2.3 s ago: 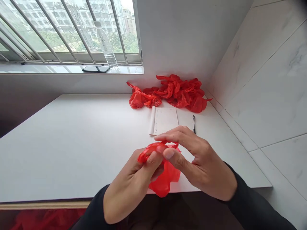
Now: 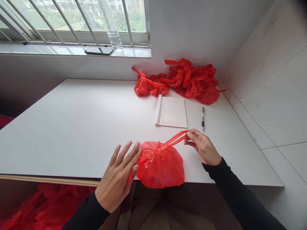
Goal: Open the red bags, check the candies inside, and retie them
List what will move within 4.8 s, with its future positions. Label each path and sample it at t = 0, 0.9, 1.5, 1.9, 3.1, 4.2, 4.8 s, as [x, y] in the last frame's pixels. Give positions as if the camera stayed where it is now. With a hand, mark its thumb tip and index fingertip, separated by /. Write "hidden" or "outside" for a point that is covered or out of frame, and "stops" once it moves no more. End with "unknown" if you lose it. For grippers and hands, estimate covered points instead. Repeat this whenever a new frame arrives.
red plastic bag of candies: [159, 165] outside hidden hidden hidden hidden hidden
red plastic bag of candies: [142, 86] [142, 86] [142, 86] [142, 86] [136, 90] [158, 149] [156, 149]
left hand: [135, 164]/[145, 147] outside unknown

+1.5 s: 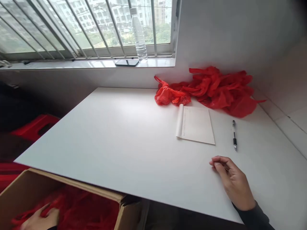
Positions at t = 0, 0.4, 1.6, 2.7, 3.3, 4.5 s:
red plastic bag of candies: [164, 95] [164, 95] [161, 97] [191, 167] [190, 168] [194, 175]
right hand: [216, 162]/[214, 160] [218, 158]/[211, 160] [215, 157]/[209, 161] [216, 160]/[208, 158] [237, 158]/[231, 151] [190, 208]/[187, 201]

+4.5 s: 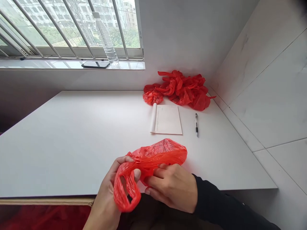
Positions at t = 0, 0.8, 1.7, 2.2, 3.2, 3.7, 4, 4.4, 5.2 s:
red plastic bag of candies: [151, 163] [144, 166] [146, 172] [147, 169] [156, 169] [154, 172] [156, 186] [156, 183] [156, 175]
left hand: [139, 169]/[134, 163] [126, 167]/[120, 158] [125, 170]/[120, 157] [126, 171]/[128, 168] [138, 190]/[136, 171] [124, 148]/[133, 163] [180, 174]/[168, 150] [159, 161]/[155, 188] [154, 170]/[160, 162]
right hand: [148, 191]/[149, 188] [158, 170]/[152, 159] [162, 181]/[155, 174] [171, 159]/[166, 150] [204, 153]/[200, 133] [208, 145]/[203, 129] [167, 183]/[138, 182] [158, 163]/[150, 155] [161, 151]/[151, 149]

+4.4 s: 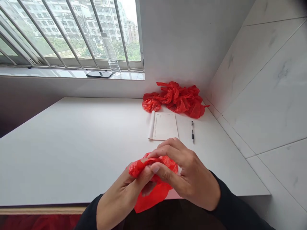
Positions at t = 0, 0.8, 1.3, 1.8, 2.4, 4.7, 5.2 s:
red plastic bag of candies: [153, 182] [154, 178] [155, 176] [155, 170] [154, 174] outside hidden
left hand: [157, 162]/[153, 188] [152, 173]/[157, 165] [146, 171]/[158, 158] [132, 183]/[143, 167] [131, 182]/[140, 166] outside unknown
right hand: [155, 164]/[149, 157] [159, 155]/[150, 153] [160, 156]/[158, 157] [177, 149]/[177, 152] [178, 153]/[177, 155] unknown

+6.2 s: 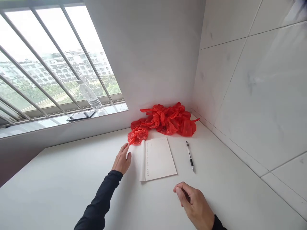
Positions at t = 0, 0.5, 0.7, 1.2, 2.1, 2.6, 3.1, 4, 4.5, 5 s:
red plastic bag of candies: [138, 135] [114, 197] [118, 229] outside outside outside outside outside outside outside
left hand: [133, 151]/[132, 144] [103, 202]/[108, 187] [121, 218]/[122, 199] outside outside outside outside outside outside outside
right hand: [178, 188]/[175, 196] [179, 193]/[177, 201] [179, 196]/[177, 202] outside/[141, 221] [179, 207]/[178, 204] [180, 218]/[176, 204] outside outside/[143, 227] outside outside

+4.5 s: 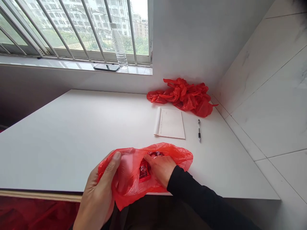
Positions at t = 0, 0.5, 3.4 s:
red plastic bag of candies: [143, 171] [144, 171] [173, 169]
left hand: [124, 153]/[128, 150] [124, 155]/[123, 164] [156, 163]/[160, 150]
right hand: [153, 167]/[147, 160] [164, 159]/[160, 161] [174, 213]/[169, 184]

